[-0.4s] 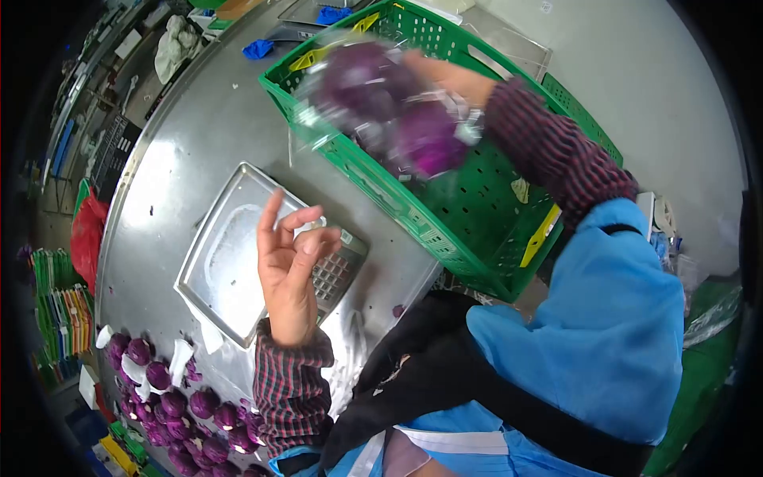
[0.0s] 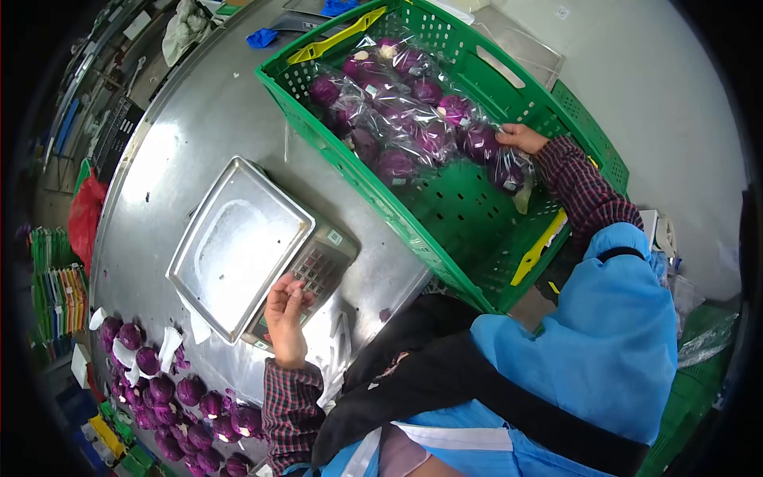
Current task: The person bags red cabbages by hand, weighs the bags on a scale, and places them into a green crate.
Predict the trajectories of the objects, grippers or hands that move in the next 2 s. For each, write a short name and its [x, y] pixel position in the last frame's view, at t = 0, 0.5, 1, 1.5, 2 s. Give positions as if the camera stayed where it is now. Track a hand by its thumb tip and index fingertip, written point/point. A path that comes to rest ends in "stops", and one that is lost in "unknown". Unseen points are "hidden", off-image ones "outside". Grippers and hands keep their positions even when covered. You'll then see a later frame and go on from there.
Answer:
clear bag of red cabbages: [495, 157] [441, 146] hidden hidden hidden
empty clear plastic bag: hidden [302, 360] [302, 360] [284, 363] [259, 382]
left hand: [296, 290]/[293, 275] [288, 377]/[281, 378] [289, 399]/[280, 396] [267, 407]/[266, 403] [268, 448]/[266, 446]
right hand: [494, 133]/[489, 129] [414, 114]/[400, 97] [292, 389]/[281, 381] [286, 408]/[288, 398] [252, 421]/[229, 422]

